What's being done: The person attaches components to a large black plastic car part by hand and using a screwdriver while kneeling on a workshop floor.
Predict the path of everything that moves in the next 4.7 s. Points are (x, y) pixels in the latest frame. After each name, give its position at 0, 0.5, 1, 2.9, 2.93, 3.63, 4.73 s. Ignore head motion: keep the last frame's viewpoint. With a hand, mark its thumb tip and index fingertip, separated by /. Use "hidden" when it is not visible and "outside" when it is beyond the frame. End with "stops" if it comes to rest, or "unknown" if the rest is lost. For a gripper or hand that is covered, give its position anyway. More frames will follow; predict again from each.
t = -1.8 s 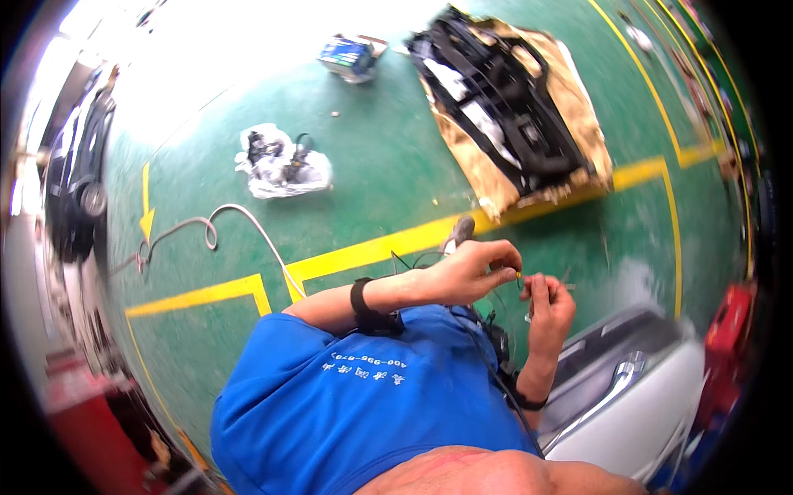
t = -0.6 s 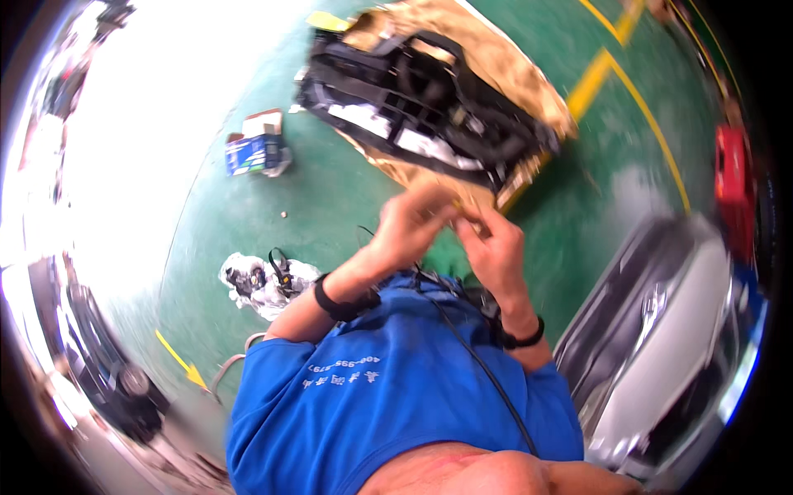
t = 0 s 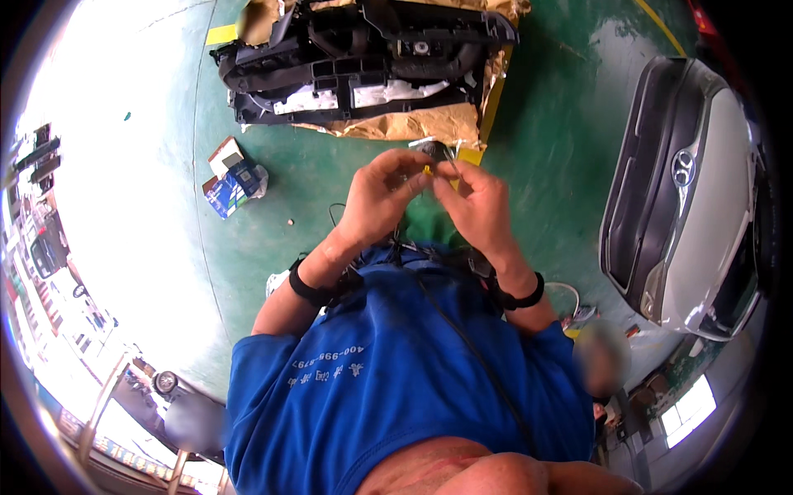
small yellow connector with wires: (428, 170) (430, 108) (419, 117) (418, 43) (418, 44) (423, 52) (418, 44)
small screwdriver: (450, 158) (450, 101) (459, 119) hidden hidden hidden hidden
left hand: (425, 179)/(426, 164) (431, 114)/(430, 110) (417, 119)/(418, 120) (416, 44)/(415, 42) (416, 45)/(415, 42) (423, 52)/(426, 51) (416, 46)/(413, 44)
right hand: (436, 182)/(438, 170) (438, 115)/(437, 110) (455, 119)/(453, 125) (498, 90)/(505, 85) stops

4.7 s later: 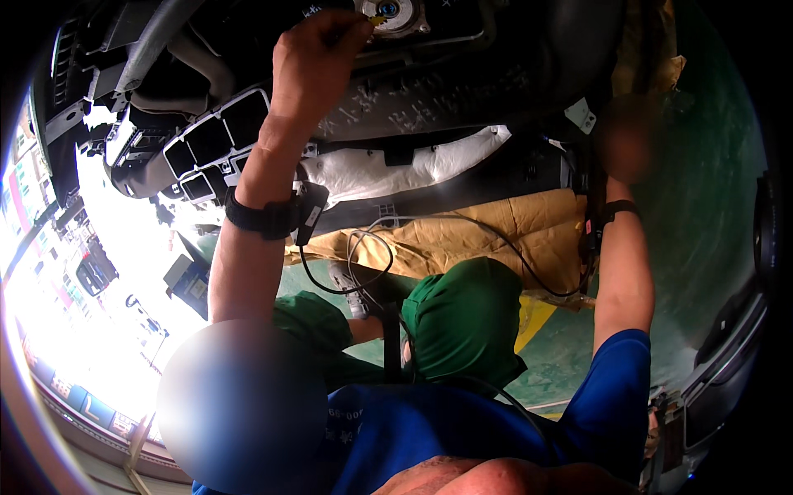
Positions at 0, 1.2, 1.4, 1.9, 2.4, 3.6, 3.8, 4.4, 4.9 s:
small yellow connector with wires: (375, 21) hidden hidden (385, 21) (389, 12) hidden hidden hidden hidden
left hand: (366, 30)/(362, 22) (408, 56)/(409, 61) (414, 62)/(415, 67) (386, 29)/(377, 20) (379, 4)/(369, 2) (393, 10)/outside (389, 9)/outside stops

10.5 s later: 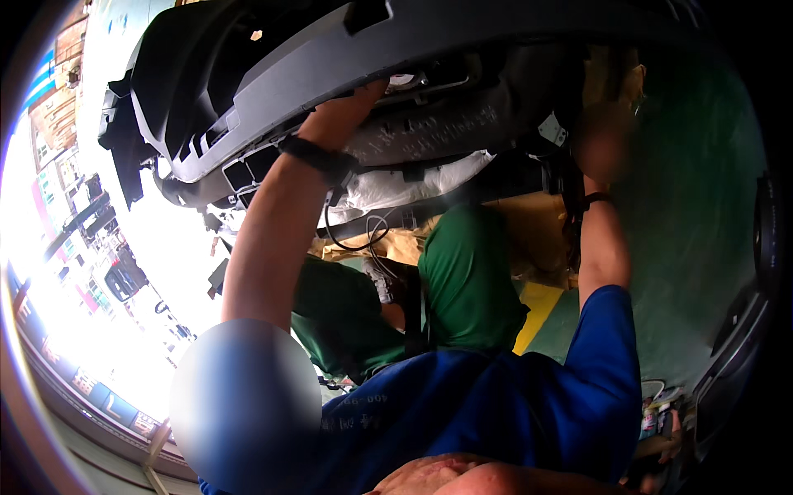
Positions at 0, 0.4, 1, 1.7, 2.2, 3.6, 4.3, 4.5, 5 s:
left hand: (374, 68)/(368, 49) (371, 92)/(364, 83) (356, 135)/(352, 127) (368, 70)/(358, 61) (394, 88)/(388, 73) (397, 57)/(387, 47) (385, 77)/(366, 54) (358, 135)/(341, 111) (408, 286)/(392, 265)
right hand: (594, 125)/(603, 111) (596, 129)/(607, 111) (598, 127)/(609, 115) (597, 126)/(611, 114) (594, 124)/(609, 112) (602, 126)/(613, 114) (594, 117)/(603, 103) (598, 122)/(609, 108) (606, 107)/(616, 96)

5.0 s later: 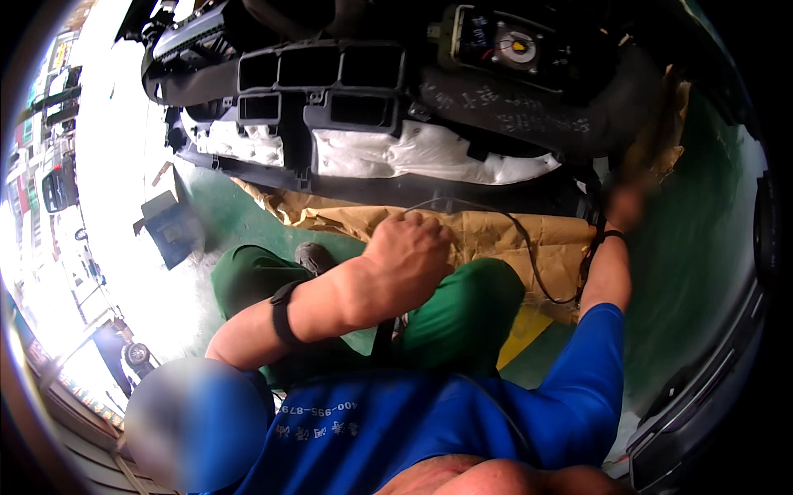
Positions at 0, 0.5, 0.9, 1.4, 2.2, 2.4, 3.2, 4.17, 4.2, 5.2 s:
small screwdriver: hidden hidden (388, 82) (376, 108) (372, 110) (371, 109) (362, 112) stops
left hand: (446, 269)/(431, 239) (420, 300)/(437, 269) (444, 288)/(461, 253) (419, 281)/(425, 244) (414, 286)/(425, 248) (420, 290)/(431, 247) (421, 266)/(434, 237) (417, 269)/(433, 238) (418, 269)/(433, 239) (412, 284)/(419, 248)
right hand: (626, 184)/(638, 178) (607, 157)/(615, 151) (395, 93)/(403, 87) (383, 120)/(389, 111) (380, 117)/(386, 110) (380, 118)/(385, 110) (353, 125)/(380, 109) stops

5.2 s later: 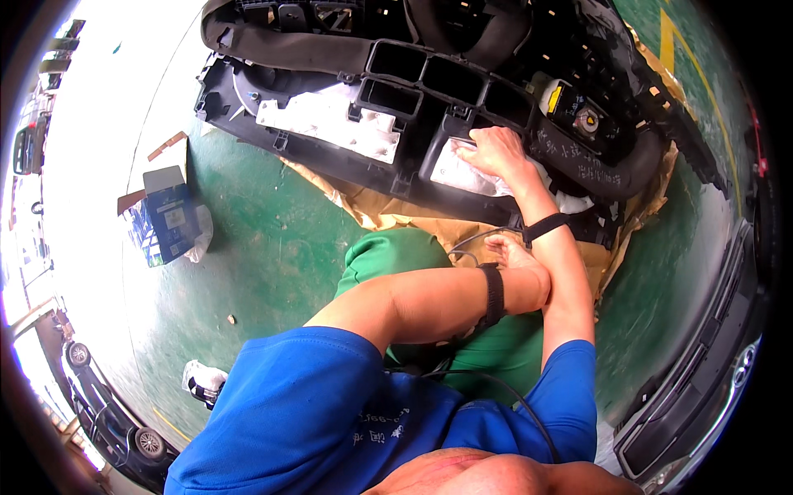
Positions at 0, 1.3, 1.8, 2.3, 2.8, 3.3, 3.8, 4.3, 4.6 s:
small screwdriver: (465, 140) (464, 140) (467, 139) (467, 139) (483, 119) hidden hidden hidden hidden
left hand: (492, 297)/(488, 267) (489, 297)/(490, 276) (511, 291)/(498, 264) (502, 271)/(488, 250) (518, 245)/(502, 228) (530, 235)/(512, 224) (533, 230)/(510, 219) (513, 256)/(520, 224) (507, 261)/(508, 238)
right hand: (462, 151)/(478, 145) (457, 152)/(476, 146) (463, 150)/(478, 143) (465, 149)/(483, 142) (486, 119)/(494, 124) (519, 103)/(519, 107) (526, 108)/(524, 103) (532, 114)/(531, 112) (528, 108)/(528, 105)

